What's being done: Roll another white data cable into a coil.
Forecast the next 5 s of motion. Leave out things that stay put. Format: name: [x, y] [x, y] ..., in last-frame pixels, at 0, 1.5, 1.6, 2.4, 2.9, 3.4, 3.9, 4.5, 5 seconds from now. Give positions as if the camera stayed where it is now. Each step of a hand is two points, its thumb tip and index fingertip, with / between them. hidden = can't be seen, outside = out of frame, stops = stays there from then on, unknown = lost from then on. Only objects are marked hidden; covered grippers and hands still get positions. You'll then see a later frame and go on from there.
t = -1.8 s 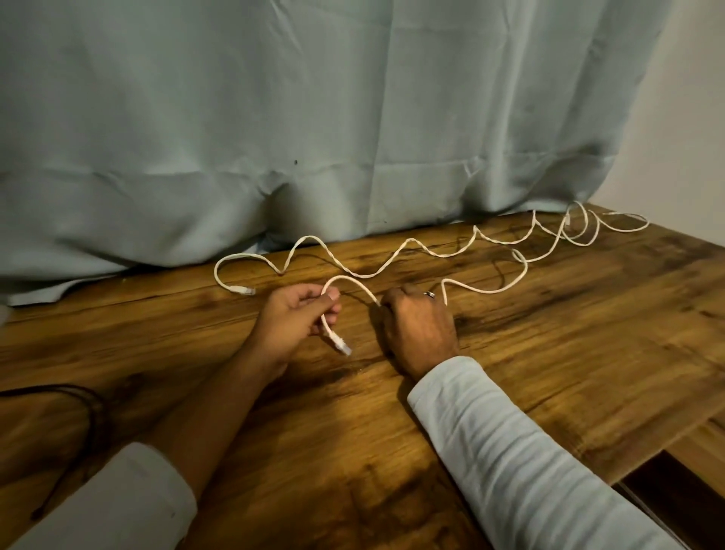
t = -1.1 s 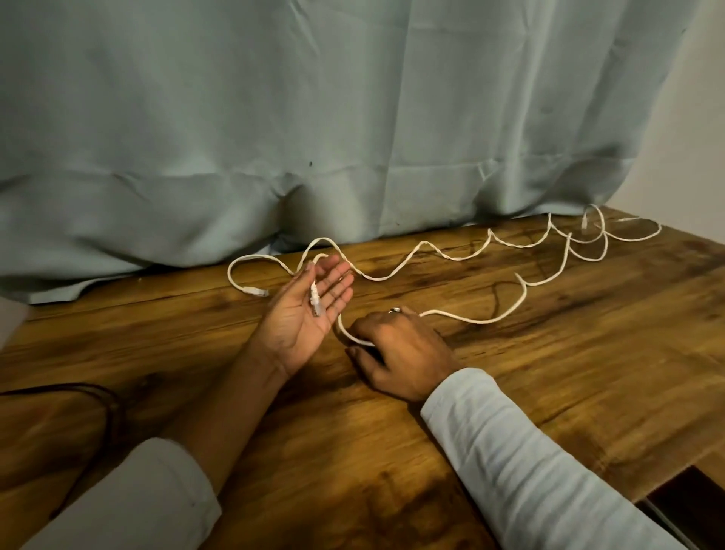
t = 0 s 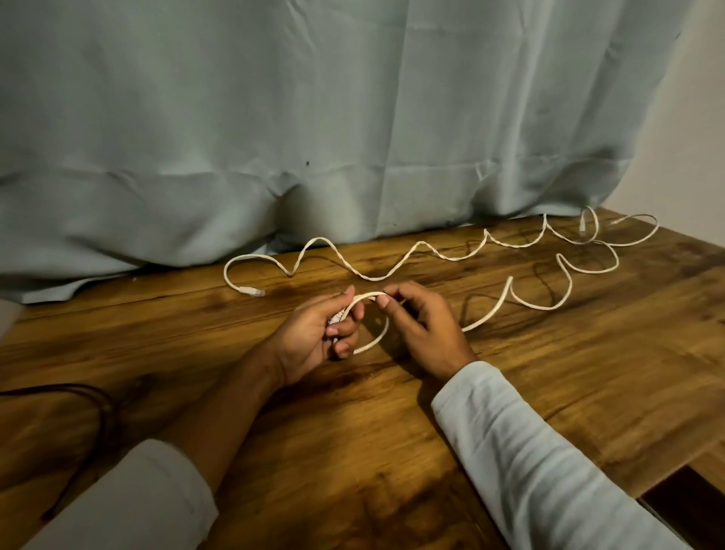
white data cable: [498, 304] [450, 316] [445, 323] [383, 313] [347, 312] [350, 317] [365, 315] [329, 307] [352, 314]
left hand: [357, 290]/[364, 316] [322, 269]/[334, 276] [332, 281]/[350, 292] [360, 288]/[373, 309] [320, 267]/[328, 273] [348, 292]/[359, 308] [373, 298]/[387, 322] [325, 271]/[339, 280] [356, 290]/[369, 316]
right hand: [382, 295]/[373, 298] [359, 348]/[356, 342] [359, 349]/[350, 339] [388, 301]/[384, 303] [355, 334]/[363, 329] [363, 319]/[356, 311] [396, 298]/[377, 279] [350, 346]/[353, 340] [378, 307]/[367, 288]

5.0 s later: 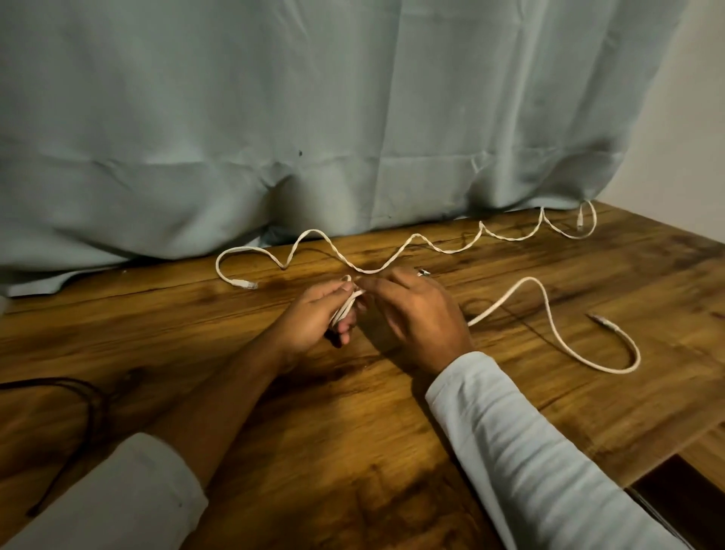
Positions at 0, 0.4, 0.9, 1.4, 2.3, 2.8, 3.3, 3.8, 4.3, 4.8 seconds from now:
white data cable: [346, 306] [360, 305] [316, 295] [337, 288] [334, 283] [333, 288] [359, 307] [341, 298] [355, 308] [361, 310]
left hand: [349, 282]/[363, 308] [353, 276]/[373, 296] [308, 257]/[326, 266] [348, 285]/[354, 303] [322, 253]/[336, 262] [344, 279]/[355, 294] [354, 274]/[361, 307] [330, 259]/[328, 290] [340, 266]/[345, 302] [350, 264]/[354, 310]
right hand: [372, 299]/[361, 280] [380, 307]/[370, 293] [349, 337]/[342, 327] [349, 317]/[347, 307] [363, 312]/[376, 320] [345, 313]/[343, 307] [386, 285]/[373, 273] [376, 280]/[359, 261] [371, 292]/[363, 294] [369, 292]/[372, 301]

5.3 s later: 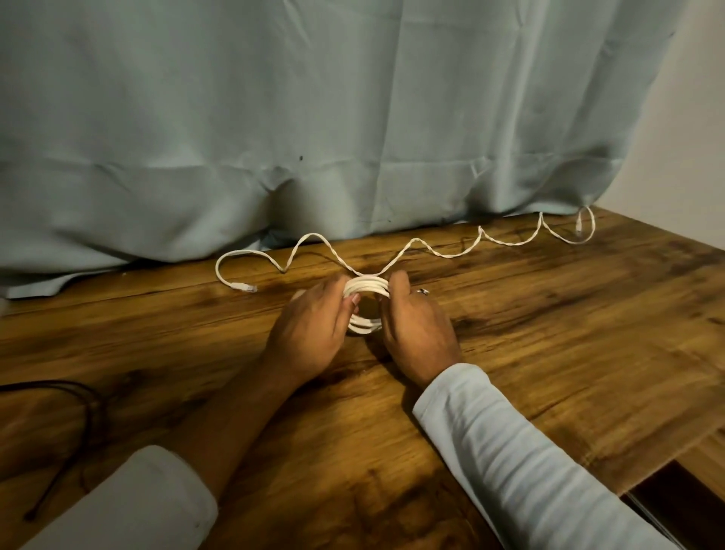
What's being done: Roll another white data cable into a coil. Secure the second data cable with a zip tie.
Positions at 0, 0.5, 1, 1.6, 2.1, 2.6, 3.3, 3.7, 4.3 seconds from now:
white data cable: [366, 304] [363, 313] [365, 310] [364, 322] [280, 312] outside [30, 353] [70, 344] [272, 301]
black zip tie: [97, 394] [97, 394] [97, 394] [97, 394] [97, 394] [97, 394] [189, 369] [222, 358] [382, 342]
left hand: [355, 296]/[352, 296] [350, 301]/[347, 311] [352, 301]/[351, 307] [359, 302]/[368, 316] [266, 282]/[274, 305] outside outside/[21, 344] [38, 321]/[70, 333] [253, 277]/[268, 295]
right hand: [381, 300]/[386, 290] [376, 302]/[386, 301] [378, 307]/[385, 296] [377, 306]/[385, 313] [294, 311]/[306, 313] [104, 410]/[118, 393] [164, 381]/[181, 383] [204, 361]/[207, 354] [397, 346]/[378, 343]

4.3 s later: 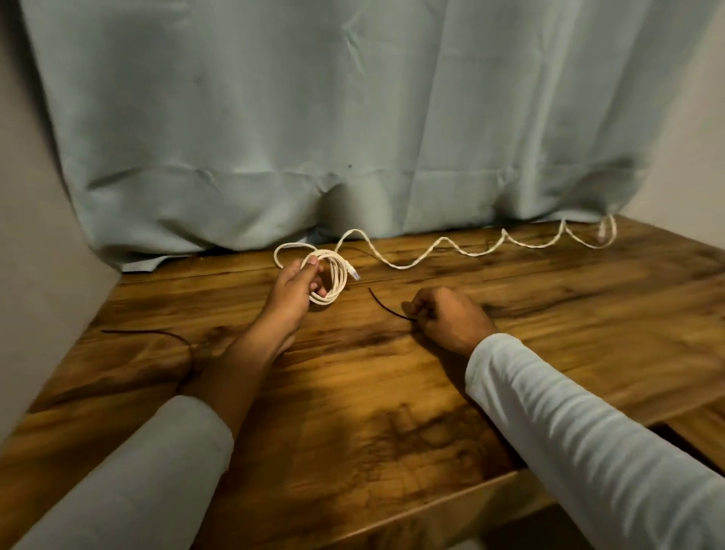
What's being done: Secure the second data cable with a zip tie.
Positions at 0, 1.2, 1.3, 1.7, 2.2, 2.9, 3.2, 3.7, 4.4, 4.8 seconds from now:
white data cable: [326, 277] [376, 264] [376, 265] [377, 260] [397, 256] [417, 259] [424, 261] [434, 262] [396, 271] [401, 269]
black zip tie: [412, 319] [454, 273] [454, 274] [436, 286] [425, 285] [421, 277] [419, 276] [426, 281] [405, 267] [408, 262]
left hand: [312, 257]/[324, 272] [366, 247]/[378, 255] [366, 249]/[379, 256] [368, 244]/[381, 251] [390, 246]/[392, 259] [411, 255]/[412, 268] [410, 251]/[415, 263] [416, 254]/[419, 257] [385, 246]/[391, 259] [392, 247]/[394, 256]
right hand: [425, 321]/[409, 317] [444, 269]/[440, 258] [448, 267]/[439, 264] [441, 282]/[441, 296] [428, 283]/[431, 298] [425, 278]/[419, 282] [423, 277]/[416, 272] [421, 276]/[423, 264] [449, 260]/[450, 259] [466, 254]/[465, 243]

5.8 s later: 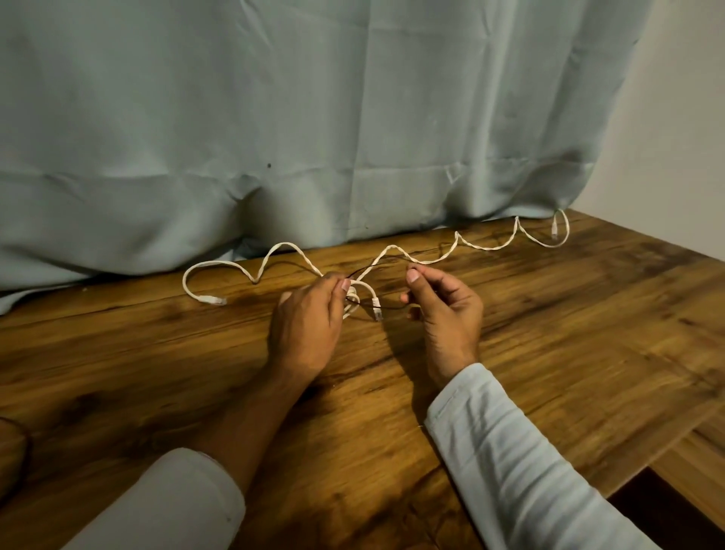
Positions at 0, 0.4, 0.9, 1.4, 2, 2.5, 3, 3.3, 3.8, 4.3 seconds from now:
white data cable: [352, 297] [357, 298] [363, 301] [354, 298] [361, 302] [373, 309] [375, 313] [384, 317] [380, 320] [379, 323]
black zip tie: [358, 302] [362, 305] [367, 314] [360, 305] [364, 311] [373, 322] [381, 330] [393, 319] [392, 295] [429, 280]
left hand: [342, 278]/[345, 277] [347, 281]/[352, 281] [356, 284]/[360, 282] [344, 281]/[348, 283] [353, 284]/[358, 282] [368, 293]/[372, 292] [373, 294]/[378, 294] [380, 294]/[387, 302] [376, 294]/[390, 286] [370, 287]/[388, 292]
right hand: [410, 276]/[409, 266] [409, 275]/[411, 262] [400, 281]/[401, 269] [406, 276]/[407, 262] [402, 280]/[402, 266] [404, 279]/[407, 265] [393, 286]/[395, 276] [399, 284]/[406, 280] [400, 287]/[402, 284] [468, 270]/[473, 271]

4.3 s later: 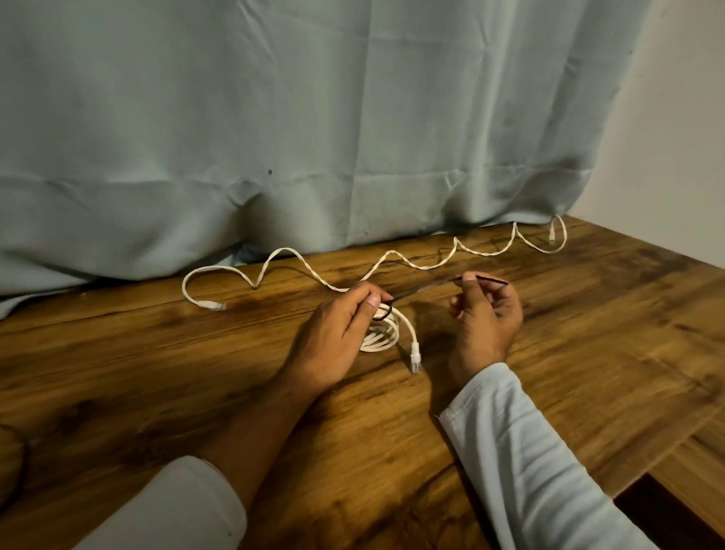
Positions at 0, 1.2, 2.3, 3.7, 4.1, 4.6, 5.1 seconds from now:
white data cable: [379, 329] [396, 342] [393, 340] [381, 333] [381, 333] [381, 334] [374, 332]
black zip tie: [428, 286] [435, 279] [413, 278] [375, 290] [382, 313] [382, 317] [382, 321]
left hand: [371, 293]/[388, 298] [404, 306]/[408, 315] [391, 309]/[395, 316] [375, 302]/[380, 309] [375, 302]/[377, 307] [377, 300]/[383, 308] [372, 296]/[379, 307]
right hand: [467, 276]/[472, 277] [422, 288]/[418, 295] [395, 293]/[395, 301] [382, 322]/[375, 312] [384, 335]/[376, 327] [378, 336]/[377, 329] [382, 309]/[379, 302]

